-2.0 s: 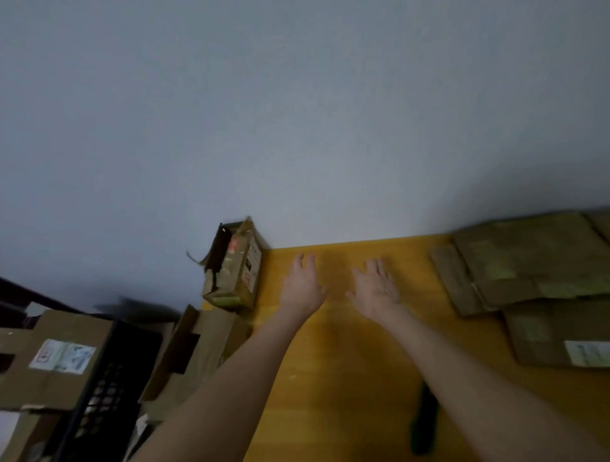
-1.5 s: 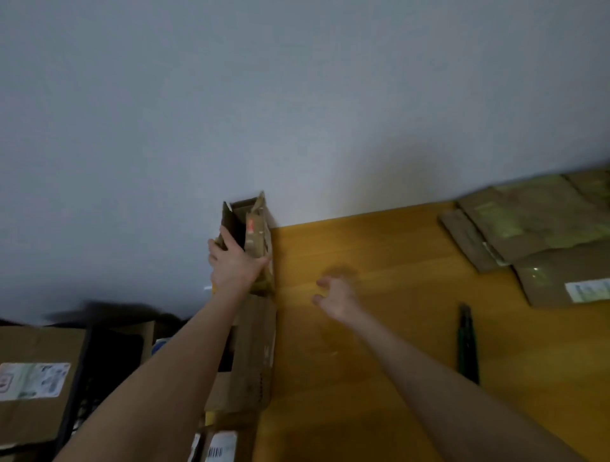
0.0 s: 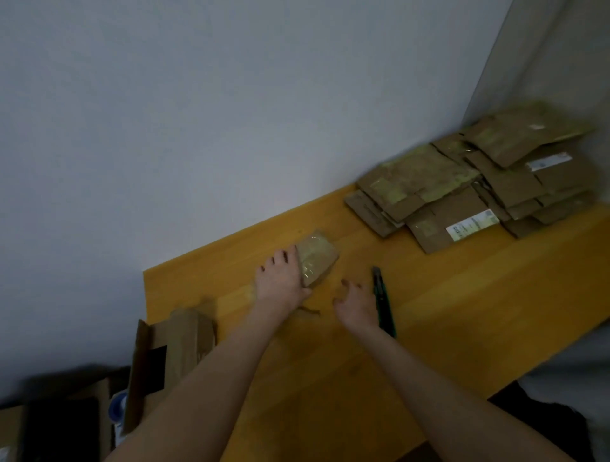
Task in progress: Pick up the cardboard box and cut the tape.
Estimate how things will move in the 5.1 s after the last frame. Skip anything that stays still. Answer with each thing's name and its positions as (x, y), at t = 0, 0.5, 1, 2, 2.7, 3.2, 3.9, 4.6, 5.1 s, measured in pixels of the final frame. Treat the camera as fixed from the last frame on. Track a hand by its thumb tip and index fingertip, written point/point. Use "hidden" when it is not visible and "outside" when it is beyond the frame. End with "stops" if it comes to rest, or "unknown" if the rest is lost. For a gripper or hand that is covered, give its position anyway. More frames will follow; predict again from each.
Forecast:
small heavily taped cardboard box: (303, 267) (285, 281) (278, 288) (278, 295) (277, 292) (297, 310) (281, 301) stops
green utility knife: (383, 302) (355, 297) (343, 298) (354, 319) (355, 337) (322, 282) (315, 280) (323, 314) (314, 295)
left hand: (311, 287)/(291, 243) (297, 300)/(278, 255) (296, 310)/(288, 255) (296, 310)/(290, 262) (296, 303)/(287, 257) (299, 290)/(275, 273) (282, 270)/(262, 256) (277, 264)/(267, 256) (273, 267)/(267, 258)
right hand: (335, 295)/(344, 279) (367, 313)/(362, 296) (335, 289)/(337, 291) (340, 309)/(338, 280) (342, 325)/(339, 296) (315, 271)/(320, 271) (304, 264)/(314, 265) (321, 291)/(317, 299) (313, 303)/(315, 265)

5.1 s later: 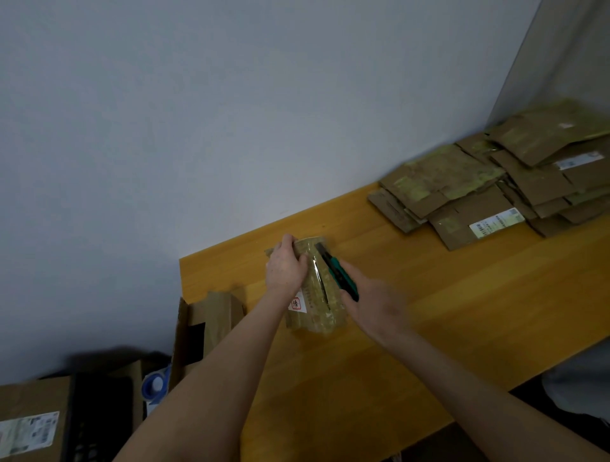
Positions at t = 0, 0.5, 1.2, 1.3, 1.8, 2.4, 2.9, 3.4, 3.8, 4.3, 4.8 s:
small heavily taped cardboard box: (313, 284) (311, 285) (295, 283) (298, 284) (296, 276) (293, 279) (291, 279) (290, 280) (294, 278) (318, 312) (318, 318)
green utility knife: (341, 276) (322, 287) (332, 292) (346, 286) (345, 267) (415, 286) (399, 288) (392, 292) (404, 287) (383, 259) (417, 351)
left hand: (302, 252)/(296, 244) (301, 253)/(295, 246) (266, 258)/(250, 263) (265, 265)/(249, 270) (276, 281)/(246, 261) (304, 296)/(303, 254) (301, 290)/(302, 252) (299, 289)/(301, 253) (311, 284)/(301, 249) (328, 294)/(310, 264) (306, 287)/(308, 277)
right hand: (340, 284)/(342, 249) (340, 292)/(326, 268) (341, 302)/(352, 305) (350, 280)/(353, 294) (340, 258)/(339, 267) (357, 297)/(359, 294) (343, 304)/(338, 294) (344, 310)/(339, 298) (367, 300)/(367, 292) (353, 284)/(363, 281) (332, 300)/(332, 303)

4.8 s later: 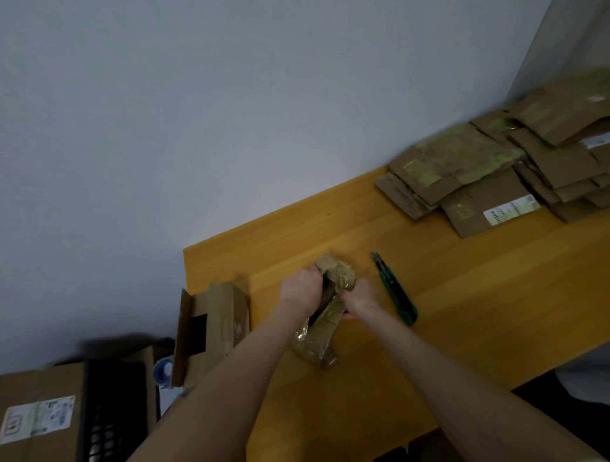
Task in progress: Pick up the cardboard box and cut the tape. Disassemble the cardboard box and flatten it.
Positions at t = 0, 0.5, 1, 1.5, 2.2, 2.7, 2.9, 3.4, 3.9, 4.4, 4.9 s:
small heavily taped cardboard box: (322, 311) (322, 319) (330, 249) (324, 215) (313, 216) (311, 190) (301, 203) (324, 207) (304, 219) (300, 240) (310, 255)
left hand: (309, 279)/(312, 269) (308, 291)/(308, 302) (310, 223)/(314, 232) (278, 196)/(294, 205) (282, 181)/(294, 194) (286, 220)/(250, 218) (288, 214)/(277, 226) (243, 213)/(271, 219) (263, 226)/(270, 226) (260, 239)/(260, 221) (271, 238)/(271, 230)
right hand: (337, 292)/(337, 295) (348, 302)/(348, 299) (320, 236)/(357, 217) (362, 183)/(363, 182) (353, 163)/(370, 193) (368, 165)/(366, 191) (359, 173)/(366, 200) (389, 187)/(378, 186) (380, 204)/(372, 208) (332, 246)/(342, 215) (351, 222)/(351, 222)

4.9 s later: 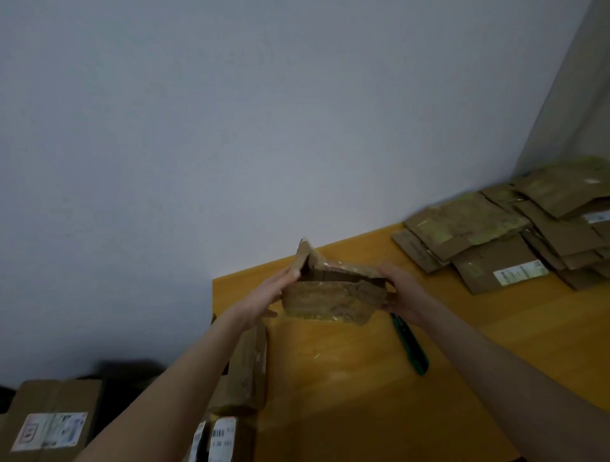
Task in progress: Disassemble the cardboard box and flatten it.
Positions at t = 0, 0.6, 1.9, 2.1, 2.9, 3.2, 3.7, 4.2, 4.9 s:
small heavily taped cardboard box: (332, 291) (335, 284) (338, 272) (334, 276) (334, 331) (341, 349) (341, 359) stops
left hand: (302, 271)/(300, 265) (294, 264)/(288, 263) (293, 258)/(295, 285) (302, 273)/(301, 287) (308, 326)/(296, 318) (315, 343)/(291, 331) (342, 345)/(324, 320) (345, 352)/(325, 330) (341, 344)/(323, 322)
right hand: (370, 265)/(369, 266) (369, 267)/(376, 254) (386, 273)/(376, 262) (391, 262)/(371, 266) (363, 328)/(391, 300) (345, 351)/(352, 309) (340, 337)/(340, 312) (344, 336)/(341, 316) (340, 323)/(339, 303)

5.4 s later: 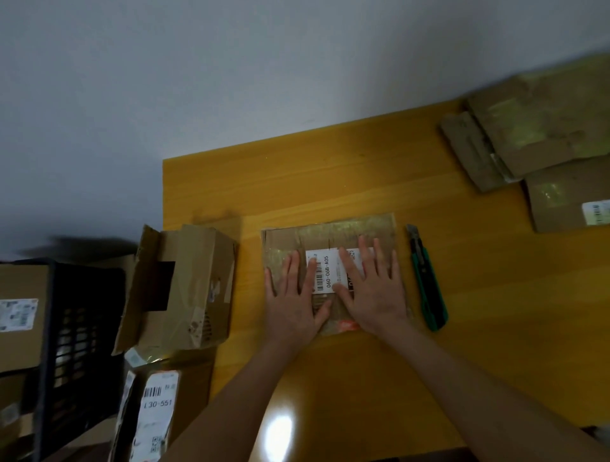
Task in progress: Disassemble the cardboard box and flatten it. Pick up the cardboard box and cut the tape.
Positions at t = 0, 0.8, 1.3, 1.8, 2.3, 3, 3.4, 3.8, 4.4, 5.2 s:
small heavily taped cardboard box: (334, 275) (330, 267) (388, 209) (583, 120) (566, 129) (591, 119) stops
brown cardboard box with open flaps: (179, 291) (179, 291) (179, 291) (179, 291) (179, 291) (179, 291) (179, 291) (214, 278) (311, 241) (343, 260)
left hand: (331, 295)/(310, 260) (287, 281)/(256, 253) (345, 220)/(330, 227) (574, 115)/(572, 103) (593, 150)/(551, 111) (372, 201)/(364, 163) (186, 214)/(131, 175) (185, 258)/(189, 266) (257, 205)/(279, 222) (268, 296)/(252, 268)
right hand: (335, 281)/(346, 245) (357, 284)/(398, 238) (481, 218)/(492, 196) outside outside (416, 187)/(409, 156) (235, 244)/(254, 214) (203, 267)/(227, 257) (339, 232)/(330, 239) (377, 258)/(402, 209)

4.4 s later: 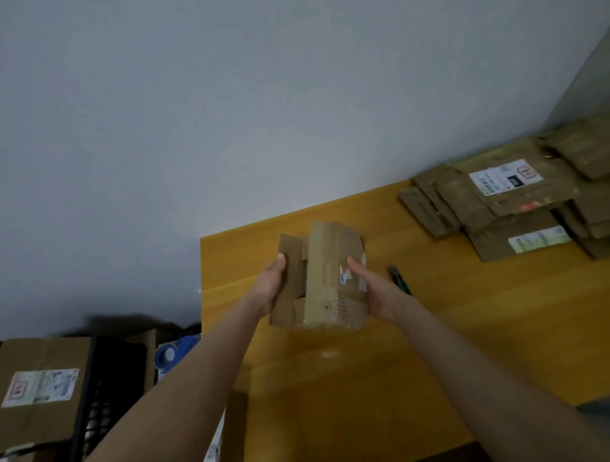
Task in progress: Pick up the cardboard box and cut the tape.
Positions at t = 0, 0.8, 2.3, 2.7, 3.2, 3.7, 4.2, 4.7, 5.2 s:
green utility knife: (399, 281) (399, 281) (399, 281) (403, 287) (360, 300) (367, 317) (372, 324) (375, 332) (343, 334)
brown cardboard box with open flaps: (321, 276) (345, 295) (316, 290) (315, 290) (297, 293) (299, 294) (299, 294) (300, 295) (307, 311)
left hand: (285, 252)/(298, 264) (293, 324)/(278, 306) (336, 314)/(314, 251) (332, 316)/(329, 257) (316, 320)/(312, 264) (316, 321)/(312, 265) (317, 321)/(312, 266) (321, 318)/(309, 262) (296, 291)/(278, 254)
right hand: (340, 261)/(335, 272) (371, 287)/(383, 251) (349, 270)/(354, 257) (407, 311)/(413, 294) (352, 297)/(358, 286) (362, 316)/(363, 291) (364, 321)/(362, 296) (368, 327)/(371, 328) (333, 327)/(336, 333)

